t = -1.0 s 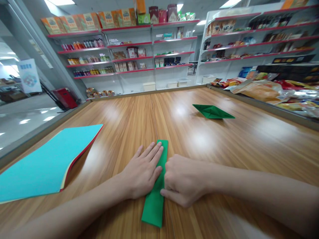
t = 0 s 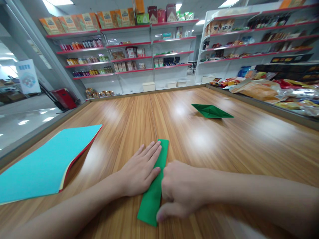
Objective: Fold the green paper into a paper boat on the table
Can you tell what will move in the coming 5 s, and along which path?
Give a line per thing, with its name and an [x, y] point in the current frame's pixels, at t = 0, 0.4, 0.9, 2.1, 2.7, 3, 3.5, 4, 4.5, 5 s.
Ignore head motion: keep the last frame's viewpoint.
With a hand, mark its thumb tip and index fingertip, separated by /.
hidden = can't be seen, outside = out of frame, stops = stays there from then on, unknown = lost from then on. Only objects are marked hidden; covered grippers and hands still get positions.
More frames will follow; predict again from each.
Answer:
folded green paper strip: [156, 179] [156, 181] [158, 190] [159, 195] [158, 198] [160, 198] [160, 182] [159, 181] [159, 177] [160, 175]
left hand: [162, 169]/[163, 148] [165, 186]/[168, 152] [165, 229]/[174, 162] [170, 222]/[179, 172] [167, 228]/[177, 175] [170, 221]/[179, 174] [169, 178]/[167, 153] [166, 175]/[167, 152] [165, 172]/[166, 150] [166, 169]/[166, 149]
right hand: [161, 219]/[175, 202] [167, 170]/[180, 168] [174, 173]/[182, 171] [178, 166]/[185, 163] [179, 157]/[187, 155] [183, 136]/[189, 139] [169, 149]/[168, 150] [172, 172]/[173, 174] [175, 191]/[171, 192] [178, 216]/[173, 214]

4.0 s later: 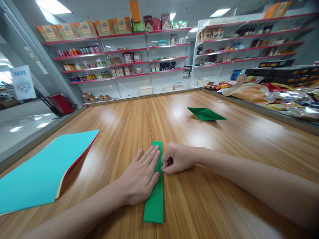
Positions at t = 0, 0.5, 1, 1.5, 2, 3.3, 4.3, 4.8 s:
folded green paper strip: [156, 179] [156, 176] [157, 174] [157, 172] [148, 166] [149, 166] [152, 173] [152, 174]
left hand: [161, 173]/[162, 153] [161, 171]/[162, 151] [162, 168]/[162, 151] [162, 169]/[162, 150] [155, 179]/[152, 149] [155, 185]/[152, 150] [159, 186]/[158, 156] [159, 188]/[158, 157]
right hand: [167, 170]/[168, 173] [169, 187]/[166, 188] [172, 207]/[168, 207] [173, 218]/[170, 217] [160, 181]/[160, 181] [157, 180]/[160, 179] [160, 169]/[166, 170] [159, 166]/[165, 166]

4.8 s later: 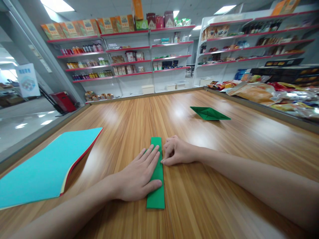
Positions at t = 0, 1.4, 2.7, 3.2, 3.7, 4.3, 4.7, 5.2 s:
folded green paper strip: [156, 171] [160, 177] [165, 173] stops
left hand: [163, 185]/[162, 154] [168, 199]/[167, 160] unknown
right hand: [163, 163]/[169, 164] [164, 148]/[167, 150] [170, 153]/[174, 155] [171, 161]/[175, 160] [172, 163]/[177, 161] [173, 165]/[177, 163] [174, 168]/[177, 166] [175, 170]/[178, 169]

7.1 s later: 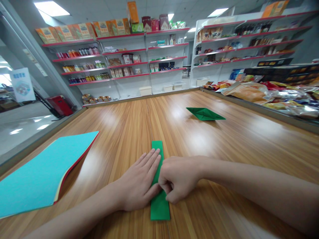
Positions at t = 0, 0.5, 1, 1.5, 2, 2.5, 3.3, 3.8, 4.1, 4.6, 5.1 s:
folded green paper strip: [158, 177] [157, 176] [159, 174] [157, 174] [158, 180] [160, 194] [160, 196] [160, 197] [160, 197] [159, 196] [159, 194]
right hand: [172, 199]/[173, 196] [173, 214]/[174, 207] outside/[175, 230] [172, 218]/[174, 206] [172, 186]/[174, 182] [173, 178]/[177, 174] [173, 164]/[176, 162] [172, 157]/[175, 155] [172, 153]/[176, 152] [171, 152]/[176, 151] [170, 166]/[174, 164]

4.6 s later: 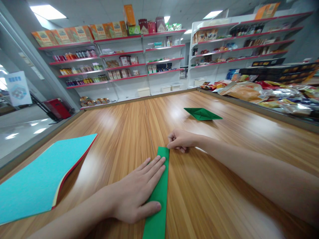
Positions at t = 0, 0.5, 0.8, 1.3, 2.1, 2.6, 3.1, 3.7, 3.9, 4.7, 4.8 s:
right hand: [170, 149]/[174, 148] [169, 162]/[173, 160] [170, 167]/[173, 165] [171, 182]/[173, 178] [171, 183]/[175, 180] [169, 185]/[175, 182] [169, 187]/[175, 185] [170, 187]/[177, 188] [170, 187]/[177, 187] [171, 194]/[178, 187] [170, 194]/[178, 187]

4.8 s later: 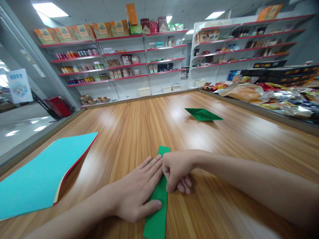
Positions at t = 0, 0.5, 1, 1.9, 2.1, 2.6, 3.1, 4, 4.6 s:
left hand: [162, 211]/[173, 168] [162, 208]/[172, 168] [162, 206]/[171, 166] [163, 206]/[169, 166] [162, 203]/[170, 166] [162, 207]/[169, 167] [159, 213]/[170, 169] [163, 215]/[172, 169] [164, 219]/[174, 172]
right hand: [169, 199]/[177, 191] [167, 211]/[178, 206] [167, 223]/[178, 218] [165, 238]/[183, 231] outside/[184, 234] outside/[181, 234] [168, 223]/[177, 217] [171, 175]/[178, 172] [171, 161]/[180, 161]

